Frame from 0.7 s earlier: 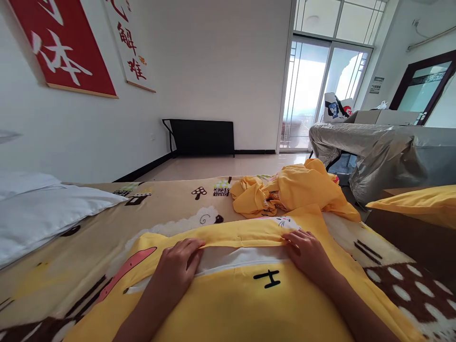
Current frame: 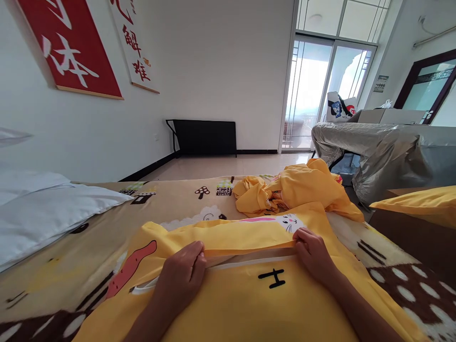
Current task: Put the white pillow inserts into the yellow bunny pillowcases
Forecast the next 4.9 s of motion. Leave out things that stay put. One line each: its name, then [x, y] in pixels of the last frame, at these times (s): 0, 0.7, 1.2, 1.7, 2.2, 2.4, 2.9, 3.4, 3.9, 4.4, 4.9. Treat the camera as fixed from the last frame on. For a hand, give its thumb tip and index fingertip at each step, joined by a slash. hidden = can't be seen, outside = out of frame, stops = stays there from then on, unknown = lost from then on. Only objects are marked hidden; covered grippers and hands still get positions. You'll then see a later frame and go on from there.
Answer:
left hand: [201, 252]/[199, 266] [203, 257]/[198, 271] [202, 256]/[197, 270] [203, 256]/[197, 270] [204, 254]/[199, 270] [203, 254]/[198, 270] [202, 255]/[198, 269] [203, 255]/[198, 269] [202, 255]/[196, 270] [203, 254]/[197, 268] [172, 267]/[158, 277]
right hand: [300, 242]/[299, 248] [298, 243]/[298, 250] [313, 247]/[316, 255] [317, 251]/[315, 260] [322, 256]/[315, 261] [322, 257]/[315, 261] [319, 253]/[315, 258] [320, 255]/[315, 259] [318, 253]/[315, 258] [303, 251]/[298, 254] [296, 242]/[299, 252]

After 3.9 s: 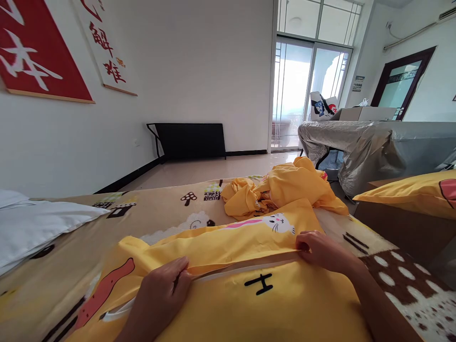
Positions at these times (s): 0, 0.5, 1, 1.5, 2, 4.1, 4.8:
yellow bunny pillowcase with pillow inside: [228, 290] [229, 290] [227, 297] [194, 336] [207, 333] [198, 328] [195, 331]
left hand: [184, 269]/[178, 285] [185, 267]/[179, 284] [150, 287]/[134, 300] [110, 312]/[111, 321] [100, 316]/[87, 328] unknown
right hand: [305, 251]/[302, 257] [291, 252]/[285, 255] [282, 243]/[287, 253] [220, 304]/[207, 299] outside outside/[78, 341] outside/[70, 340]

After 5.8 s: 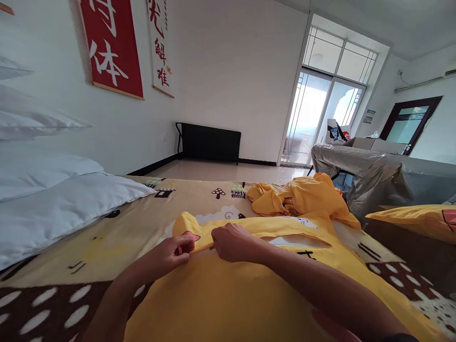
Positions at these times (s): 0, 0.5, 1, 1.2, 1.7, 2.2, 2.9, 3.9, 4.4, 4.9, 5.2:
yellow bunny pillowcase with pillow inside: [264, 277] [265, 276] [266, 273] [265, 272] [265, 273] [267, 276] [267, 274] [265, 274] [266, 272] [266, 271] [271, 266]
left hand: [191, 256]/[186, 259] [211, 239]/[205, 252] [209, 242]/[201, 254] [204, 254]/[205, 254] [213, 234]/[205, 247] [216, 239]/[206, 248] [220, 244]/[207, 258] [215, 240]/[206, 254] [218, 242]/[203, 254] [220, 239]/[204, 255] [221, 240]/[205, 256]
right hand: [220, 247]/[219, 248] [221, 243]/[221, 248] [241, 234]/[238, 239] [241, 233]/[238, 240] [242, 229]/[233, 228] [235, 259]/[234, 267] [212, 266]/[218, 265] [239, 249]/[234, 249] [260, 248]/[254, 248] [279, 241]/[279, 247] [296, 238]/[295, 245]

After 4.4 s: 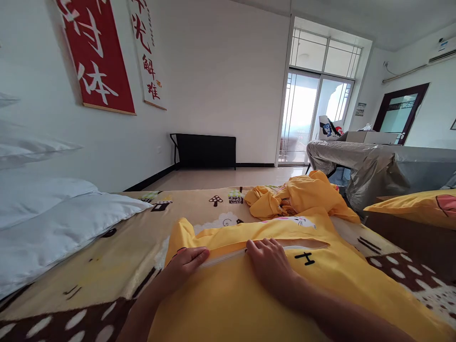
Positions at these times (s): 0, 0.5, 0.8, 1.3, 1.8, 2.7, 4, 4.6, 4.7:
yellow bunny pillowcase with pillow inside: [262, 278] [262, 277] [267, 271] [288, 264] [287, 249] [280, 254] [279, 252] [276, 256] [275, 256]
left hand: [211, 253]/[197, 267] [213, 250]/[198, 268] [215, 251]/[200, 268] [287, 225]/[291, 226] [295, 238]/[299, 234] [295, 234]/[298, 242] [313, 239]/[315, 241] [310, 244]/[311, 250] [310, 244]/[311, 250]
right hand: [256, 254]/[250, 255] [274, 245]/[275, 251] [292, 241]/[291, 247] [299, 239]/[300, 246] [303, 241]/[301, 246] [310, 238]/[315, 246] [322, 235]/[324, 241] [324, 237]/[327, 242] [326, 237]/[328, 242]

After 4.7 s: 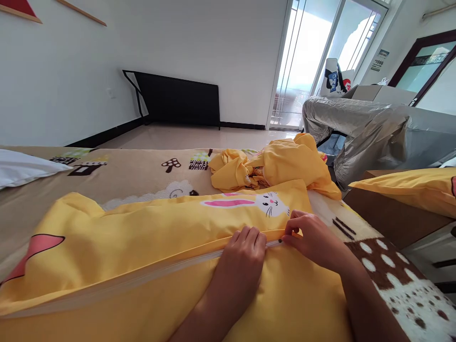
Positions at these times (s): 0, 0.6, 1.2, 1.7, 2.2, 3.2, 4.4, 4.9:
yellow bunny pillowcase with pillow inside: [199, 268] [200, 266] [200, 268] [200, 267] [201, 268] [200, 268] [209, 268] [209, 256]
left hand: [260, 247]/[262, 252] [258, 246]/[263, 252] [260, 247]/[265, 253] [260, 247]/[264, 254] [260, 248]/[264, 255] [262, 247]/[265, 255] [236, 239]/[241, 220] unknown
right hand: [287, 236]/[289, 243] [300, 230]/[305, 234] [311, 233]/[314, 237] [305, 237]/[312, 242] [305, 238]/[307, 242] [310, 234]/[308, 235] [251, 246]/[244, 218] [296, 237]/[290, 220]

